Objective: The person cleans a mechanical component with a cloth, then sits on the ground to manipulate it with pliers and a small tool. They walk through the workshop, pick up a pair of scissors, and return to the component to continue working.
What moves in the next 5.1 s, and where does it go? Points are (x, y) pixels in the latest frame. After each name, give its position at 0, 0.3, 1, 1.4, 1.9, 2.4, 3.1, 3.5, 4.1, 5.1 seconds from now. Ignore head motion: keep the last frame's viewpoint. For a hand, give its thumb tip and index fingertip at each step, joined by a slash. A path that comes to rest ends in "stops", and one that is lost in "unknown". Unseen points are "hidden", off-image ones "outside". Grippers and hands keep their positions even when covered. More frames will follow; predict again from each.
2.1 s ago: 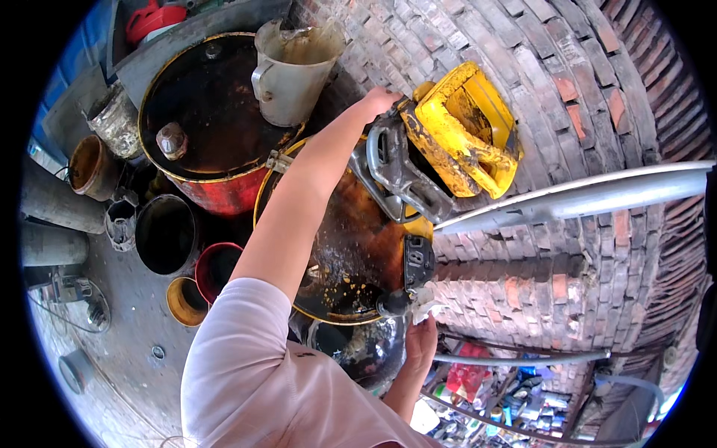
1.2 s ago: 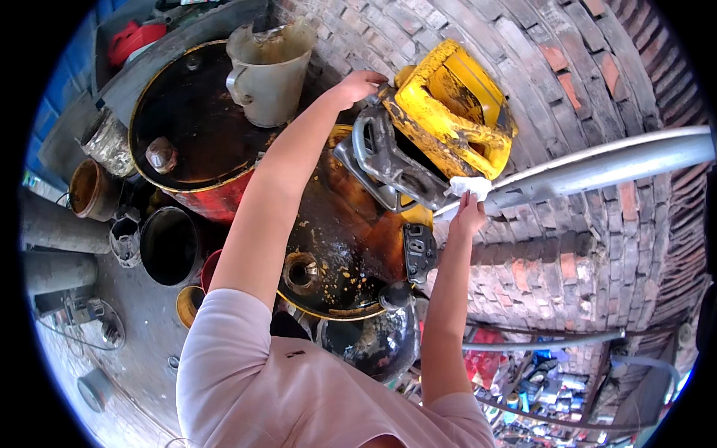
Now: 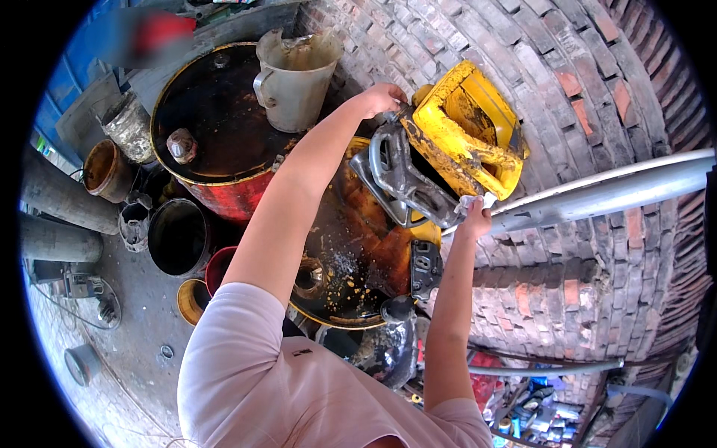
crumpled white cloth: (474, 203) (475, 204) (475, 204) (476, 205) (476, 204) (475, 204) (475, 205) (475, 203) (475, 194) (192, 303)
left hand: (398, 110)/(406, 102) (399, 110)/(407, 102) (399, 112)/(407, 101) (410, 102)/(406, 103) (404, 111)/(404, 104) (408, 107)/(391, 111) (408, 107)/(394, 105) (407, 106)/(399, 106) (369, 90)/(371, 96) (152, 343)/(183, 320)
right hand: (479, 197)/(478, 200) (480, 199)/(480, 200) (480, 198)/(479, 199) (482, 200)/(482, 202) (481, 199)/(480, 201) (481, 198)/(480, 201) (481, 199)/(481, 200) (480, 197)/(478, 203) (480, 195)/(480, 194) (201, 320)/(200, 304)

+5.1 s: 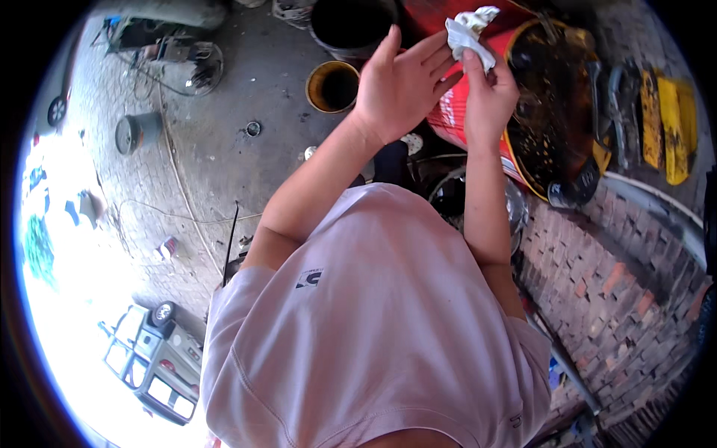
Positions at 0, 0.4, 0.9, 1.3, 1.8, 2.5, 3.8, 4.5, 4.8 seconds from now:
crumpled white cloth: (470, 34) (211, 93) (137, 175) (102, 169) (102, 228) (129, 283) (109, 292) (98, 299) (87, 286)
left hand: (392, 28)/(455, 37) (164, 152)/(188, 120) (134, 207)/(134, 185) (107, 178)/(104, 175) (106, 229)/(105, 229) (130, 285)/(132, 284) (109, 292)/(109, 292) (101, 299)/(101, 298) (88, 288)/(87, 287)
right hand: (470, 54)/(476, 42) (226, 108)/(225, 99) (144, 174)/(142, 170) (110, 169)/(106, 164) (106, 227)/(102, 228) (103, 253)/(103, 253) (82, 263)/(85, 269) (95, 300)/(96, 298) (87, 289)/(88, 287)

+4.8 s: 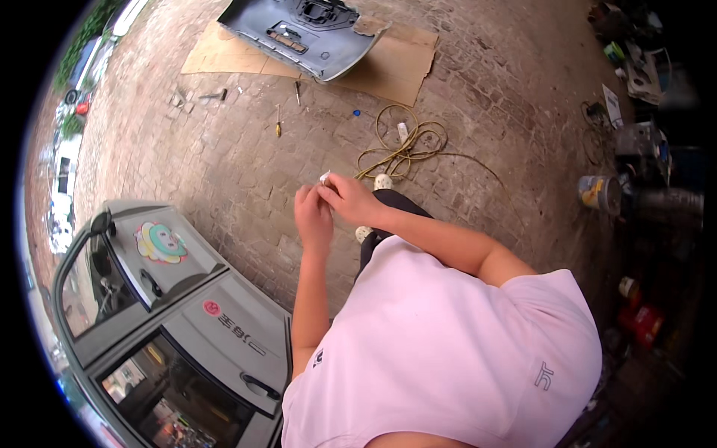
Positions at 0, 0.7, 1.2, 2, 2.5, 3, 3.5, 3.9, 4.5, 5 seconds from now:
crumpled white cloth: (325, 179) (420, 25) outside outside outside outside outside outside outside outside
left hand: (322, 194)/(324, 186) (386, 50)/(390, 48) outside outside outside outside outside outside outside outside
right hand: (321, 190)/(328, 190) (392, 40)/(397, 47) outside outside outside outside outside outside outside outside

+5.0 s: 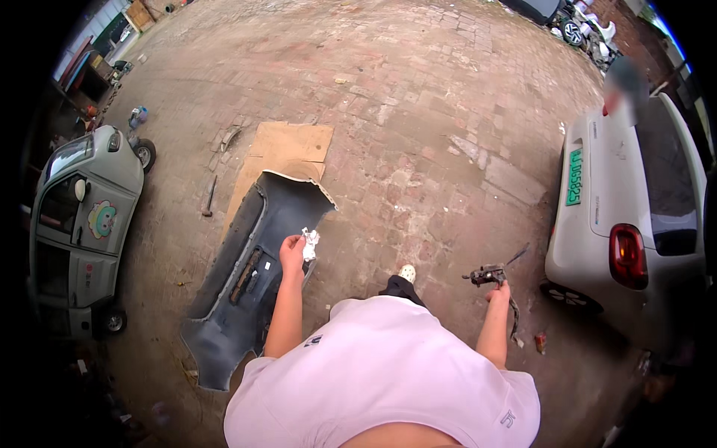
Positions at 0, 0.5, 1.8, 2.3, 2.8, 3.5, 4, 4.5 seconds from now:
crumpled white cloth: (309, 243) (294, 174) (207, 94) (249, 65) (323, 90) (297, 87) (241, 106) (206, 72)
black lever switch assembly with cable: (487, 276) (471, 158) (333, 19) (353, 30) (348, 62) (340, 54) (299, 23) (267, 9)
small yellowish scrap: hidden (341, 89) (341, 89) (341, 89) (341, 89) (294, 90) (232, 114) (203, 84)
left hand: (302, 237)/(302, 237) (289, 169)/(289, 169) (202, 93)/(200, 95) (249, 63)/(249, 64) (320, 91)/(320, 91) (294, 88)/(294, 87) (237, 107)/(236, 109) (204, 73)/(203, 74)
right hand: (507, 280)/(502, 280) (491, 154)/(487, 158) (343, 10)/(340, 11) (359, 20)/(358, 21) (357, 54)/(356, 56) (347, 47)/(346, 50) (306, 13)/(304, 15) outside

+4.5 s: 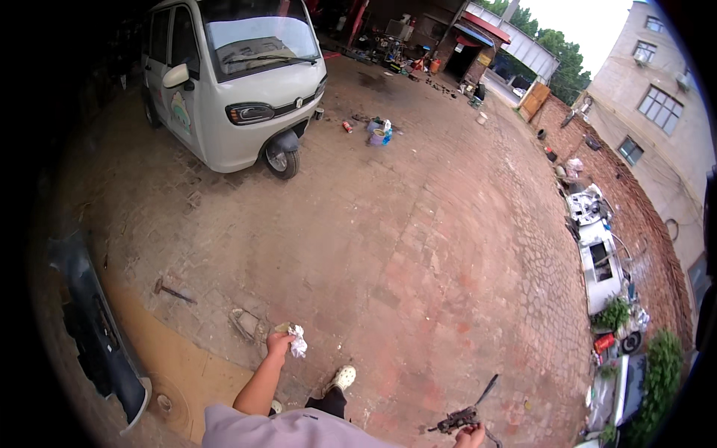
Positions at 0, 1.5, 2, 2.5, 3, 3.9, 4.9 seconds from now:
crumpled white cloth: (297, 340) (385, 130) (377, 114) (416, 89) (399, 85) (417, 72) (432, 63)
black lever switch assembly with cable: (458, 420) (476, 170) (471, 134) (473, 135) (464, 101) (464, 95) (461, 82)
small yellowish scrap: (282, 329) hidden hidden (410, 87) (394, 85) (413, 72) (429, 63)
left hand: (296, 336)/(295, 333) (384, 128)/(382, 130) (377, 111)/(374, 113) (414, 87)/(414, 88) (399, 83)/(397, 84) (417, 71)/(416, 72) (432, 62)/(431, 63)
right hand: (483, 422)/(479, 423) (495, 169)/(487, 174) (485, 135)/(481, 137) (486, 132)/(481, 135) (473, 102)/(470, 103) (472, 94)/(469, 95) (467, 80)/(465, 82)

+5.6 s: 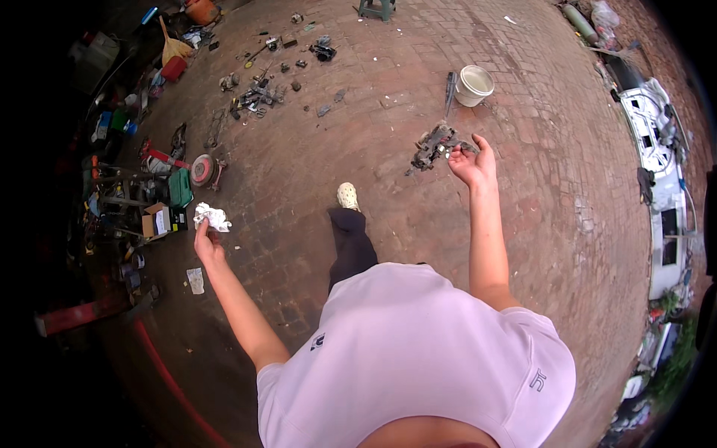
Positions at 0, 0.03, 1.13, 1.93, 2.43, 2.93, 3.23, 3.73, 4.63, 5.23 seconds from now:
crumpled white cloth: (213, 217) (208, 206) outside outside outside outside outside outside (283, 8) outside
black lever switch assembly with cable: (435, 146) (430, 134) outside outside outside outside outside outside (282, 8) outside
green plastic stool: (376, 8) (376, 8) (376, 8) (376, 8) (376, 8) (376, 8) (378, 5) outside outside (222, 5)
white sheet of paper: outside outside outside outside outside outside (410, 0) hidden hidden hidden
left hand: (204, 218)/(203, 215) (200, 207)/(199, 205) outside outside outside outside outside outside (279, 9)/(279, 12) outside
right hand: (474, 136)/(461, 144) (468, 126)/(456, 135) outside (421, 15)/(428, 20) (389, 8)/(394, 10) outside/(412, 5) (402, 10)/(395, 16) outside outside outside/(221, 3)

